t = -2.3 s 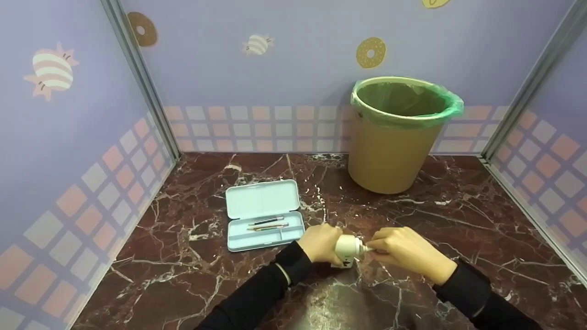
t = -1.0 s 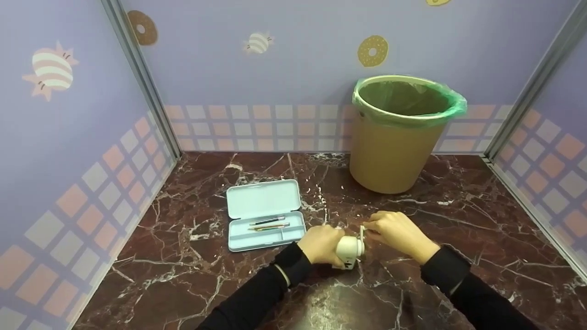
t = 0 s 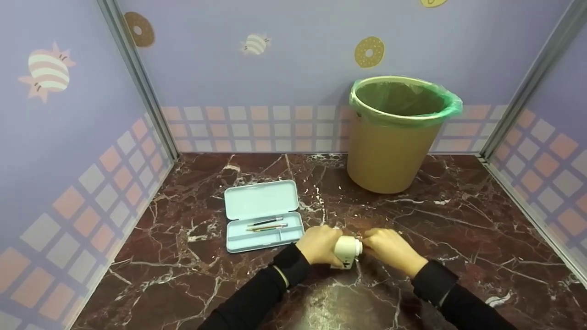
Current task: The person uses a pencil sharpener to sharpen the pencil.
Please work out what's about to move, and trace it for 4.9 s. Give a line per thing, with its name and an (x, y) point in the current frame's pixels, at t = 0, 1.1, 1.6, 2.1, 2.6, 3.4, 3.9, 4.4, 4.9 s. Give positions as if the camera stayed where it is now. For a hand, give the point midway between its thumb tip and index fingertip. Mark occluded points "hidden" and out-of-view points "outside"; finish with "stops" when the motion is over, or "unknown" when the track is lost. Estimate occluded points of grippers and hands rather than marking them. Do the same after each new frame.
right hand: (360, 243) (358, 264) (361, 269) (362, 270) (364, 264) (366, 249) (366, 242) (365, 234) (361, 227)

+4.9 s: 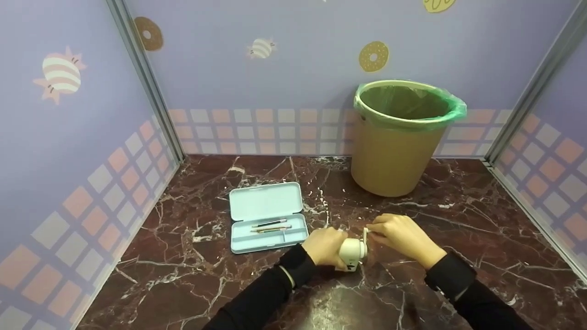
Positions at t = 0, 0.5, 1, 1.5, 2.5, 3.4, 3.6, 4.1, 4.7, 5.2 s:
right hand: (365, 229) (363, 231) (363, 236) (364, 244) (362, 265) (366, 273) (367, 272) (370, 257) (370, 249) (371, 242)

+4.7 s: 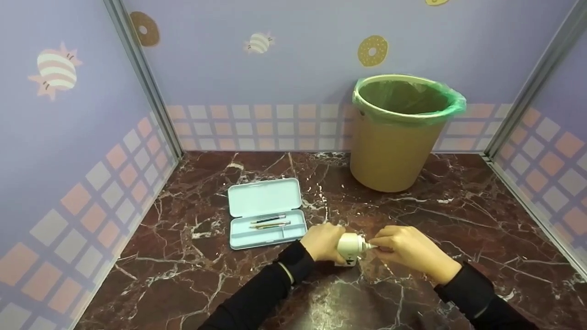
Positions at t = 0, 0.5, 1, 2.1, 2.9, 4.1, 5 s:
right hand: (369, 245) (369, 238) (368, 232) (363, 226) (362, 237) (363, 262) (365, 266)

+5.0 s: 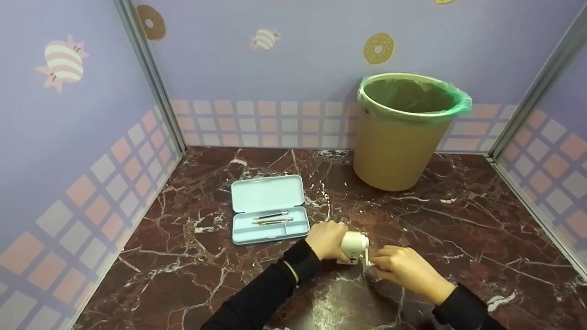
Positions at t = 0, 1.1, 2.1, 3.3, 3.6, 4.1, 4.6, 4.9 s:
right hand: (367, 263) (372, 240) (370, 224) (366, 250) (366, 259) (370, 266) stops

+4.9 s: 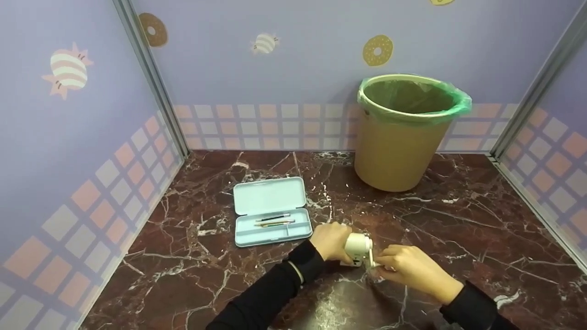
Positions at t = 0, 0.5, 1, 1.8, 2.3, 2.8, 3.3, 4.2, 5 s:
right hand: (372, 265) (374, 253) (375, 240) (373, 226) (371, 223) (371, 230) (372, 244) (371, 264) (373, 265)

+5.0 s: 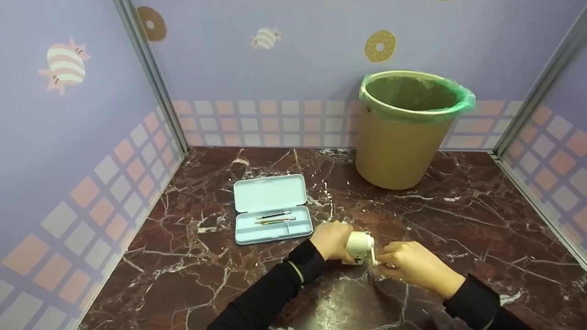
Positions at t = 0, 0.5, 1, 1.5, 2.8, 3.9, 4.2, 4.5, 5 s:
right hand: (375, 264) (378, 249) (376, 230) (373, 223) (373, 249) (376, 263) (378, 242) (378, 233) (374, 223)

